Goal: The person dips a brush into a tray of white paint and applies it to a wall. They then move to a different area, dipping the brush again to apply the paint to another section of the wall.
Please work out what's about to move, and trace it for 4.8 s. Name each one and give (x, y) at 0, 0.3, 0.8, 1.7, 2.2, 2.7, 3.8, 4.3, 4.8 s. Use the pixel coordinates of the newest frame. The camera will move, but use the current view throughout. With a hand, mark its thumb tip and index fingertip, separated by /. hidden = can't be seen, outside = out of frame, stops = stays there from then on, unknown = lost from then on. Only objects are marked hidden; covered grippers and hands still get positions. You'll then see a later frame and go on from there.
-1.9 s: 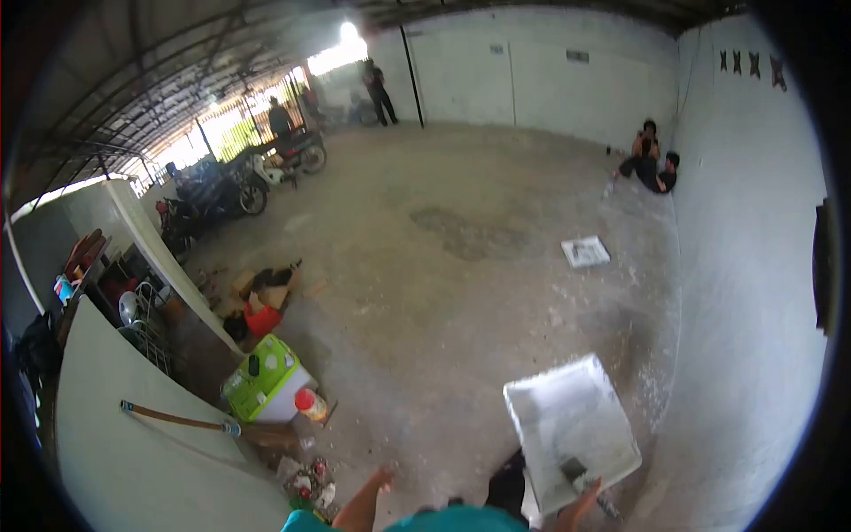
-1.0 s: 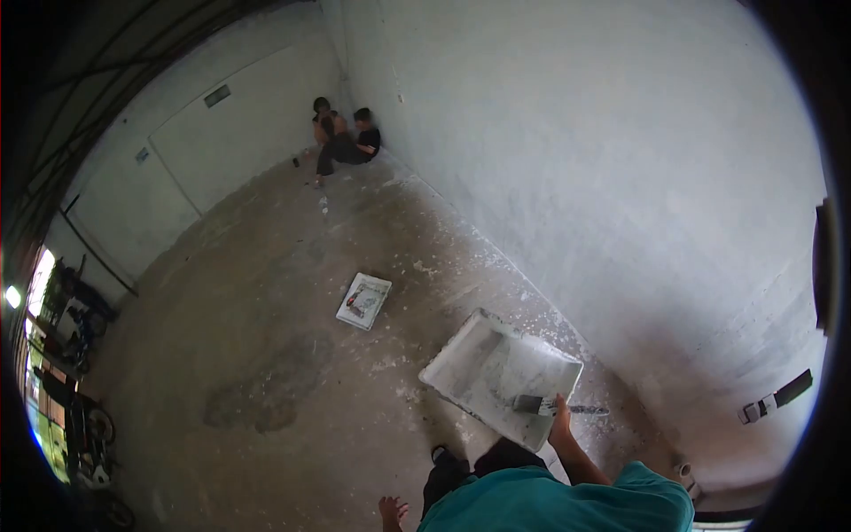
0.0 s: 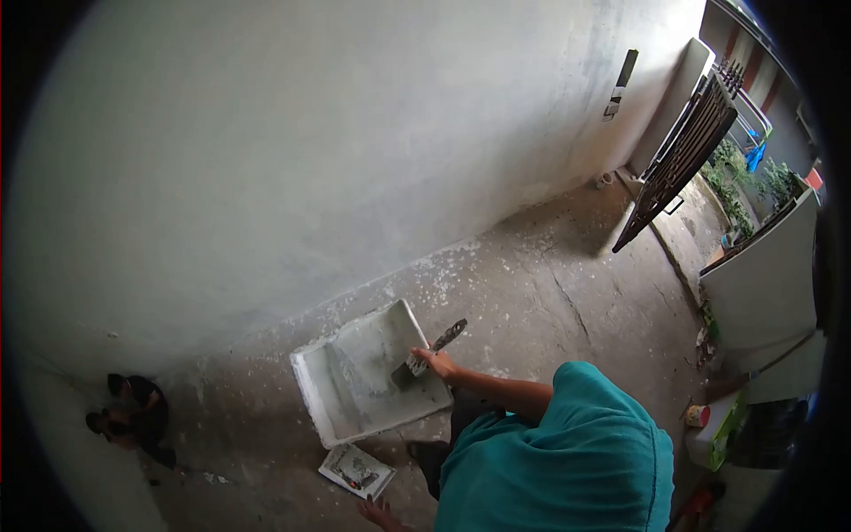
large white paint tray: (370, 372) (351, 387) (382, 384) stops
paintbrush with dark handle: (428, 355) (402, 375) (413, 366) (406, 361) (385, 368) (354, 394) (389, 358) (403, 376) (375, 358)
left hand: (361, 500)/(360, 499) (356, 501)/(352, 501) (392, 441)/(387, 441) (399, 413)/(388, 413) (388, 406)/(380, 406) (386, 412)/(381, 411) (361, 392)/(347, 385) unknown
right hand: (416, 349)/(415, 346) (389, 369)/(389, 367) (406, 365)/(407, 367) (397, 360)/(402, 358) (382, 363)/(383, 360) (352, 393)/(356, 389) (388, 356)/(387, 354) (403, 372)/(402, 370) (379, 358)/(377, 356)

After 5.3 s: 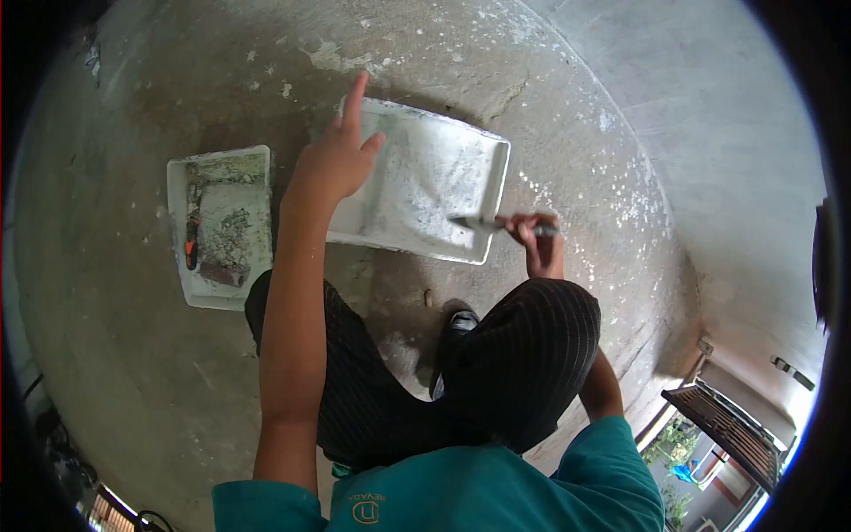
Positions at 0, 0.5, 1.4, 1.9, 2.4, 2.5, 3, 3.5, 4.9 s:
paintbrush with dark handle: (503, 223) (391, 144) (539, 192) (557, 197) (558, 203) (558, 205) (562, 200) (504, 204) (497, 233)
left hand: (375, 142)/(364, 89) (327, 134)/(295, 85) (325, 194)/(319, 188) (337, 198)/(328, 186) (344, 200)/(334, 190) (343, 200)/(334, 190) (339, 200)/(333, 189) (327, 193)/(321, 190) (381, 138)/(356, 94)
right hand: (520, 226)/(521, 222) (402, 128)/(412, 124) (574, 199)/(575, 197) (591, 204)/(592, 202) unknown

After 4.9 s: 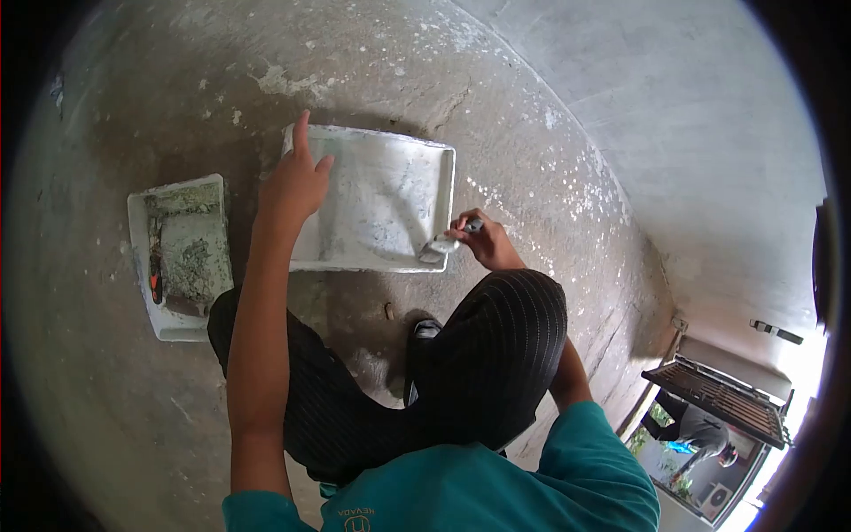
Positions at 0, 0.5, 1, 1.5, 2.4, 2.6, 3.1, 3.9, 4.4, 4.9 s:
paintbrush with dark handle: (449, 241) (448, 178) (460, 239) (437, 146) (444, 182) (397, 144) (302, 240) (311, 217) (305, 220) (310, 193)
left hand: (326, 158)/(300, 116) (323, 158)/(296, 117) (337, 153)/(312, 113) (332, 154)/(304, 114) (331, 155)/(307, 115) (292, 149)/(267, 115) (252, 161)/(227, 132) (250, 168)/(222, 134) (253, 169)/(224, 135) (258, 167)/(228, 133)
right hand: (458, 230)/(461, 224) (448, 191)/(445, 181) (466, 233)/(472, 228) (441, 153)/(444, 141) (449, 167)/(452, 160) (402, 147)/(402, 136) (302, 232)/(302, 220) (322, 234)/(311, 228) (309, 211)/(310, 200) (317, 207)/(308, 197)

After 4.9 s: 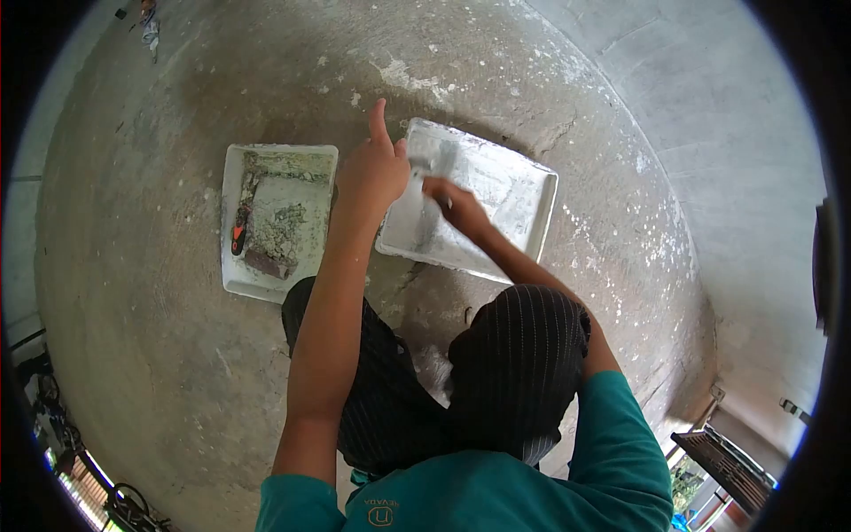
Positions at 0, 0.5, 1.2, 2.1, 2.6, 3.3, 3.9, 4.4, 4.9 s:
paintbrush with dark handle: (432, 184) (436, 204) (438, 255) (447, 211) (462, 223) (451, 224) (470, 177) (461, 186) (455, 239)
right hand: (436, 198)/(430, 187) (447, 201)/(452, 194) (447, 259)/(445, 252) (464, 200)/(473, 197) (488, 219)/(496, 220) (474, 212)/(482, 212) (492, 172)/(500, 175) (485, 178)/(493, 181) (476, 224)/(485, 225)

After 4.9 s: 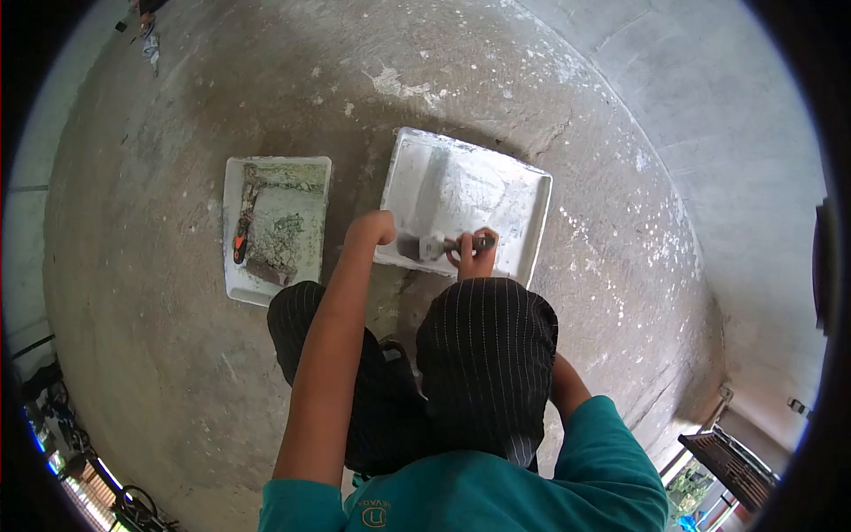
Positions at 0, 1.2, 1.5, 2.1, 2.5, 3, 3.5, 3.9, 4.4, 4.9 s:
paintbrush with dark handle: (445, 246) (517, 272) (539, 209) (511, 279) (512, 152) (503, 279) (491, 153) (467, 260) (465, 181) (493, 282)
left hand: (376, 236)/(382, 234) (416, 180)/(420, 143) (438, 182)/(446, 137) (441, 178)/(448, 132) (433, 183)/(439, 134) (429, 178)/(436, 131) (427, 181)/(433, 132) (421, 180)/(427, 132) (431, 184)/(437, 136) (428, 180)/(436, 133)
right hand: (466, 230)/(476, 230) (528, 290)/(528, 286) (551, 210)/(552, 205) (518, 281)/(520, 277) (521, 155)/(522, 149) (518, 295)/(515, 287) (499, 158)/(500, 151) (478, 271)/(475, 262) (472, 169)/(474, 163) (497, 310)/(491, 305)

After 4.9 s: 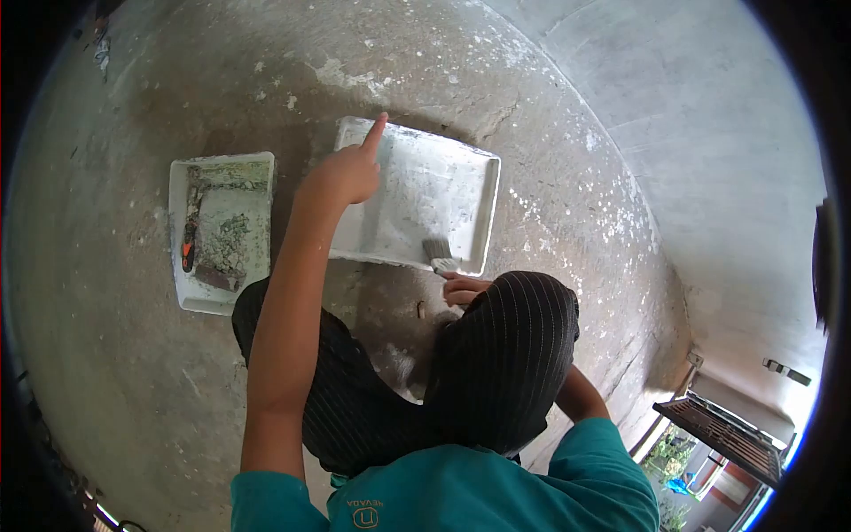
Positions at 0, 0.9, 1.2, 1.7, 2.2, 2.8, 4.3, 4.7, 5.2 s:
large white paint tray: (414, 196) (414, 196) (414, 196) (414, 196) (415, 199) (450, 209) (723, 394) (700, 363) (670, 315)
paintbrush with dark handle: (447, 267) (484, 267) (497, 219) (488, 234) (503, 237) (506, 244) (713, 429) (692, 396) (670, 339)
left hand: (373, 166)/(380, 117) (381, 163)/(388, 118) (400, 164)/(410, 119) (337, 162)/(317, 132) (332, 177)/(325, 172) (322, 180)/(317, 172) (731, 363)/(731, 354) (703, 335)/(702, 329) (650, 284)/(648, 278)
right hand: (454, 296)/(447, 291) (492, 268)/(493, 269) (509, 210)/(510, 206) (495, 242)/(495, 231) (513, 223)/(511, 225) (523, 224)/(522, 226) (719, 424)/(714, 423) (699, 392)/(693, 391) (675, 336)/(671, 334)

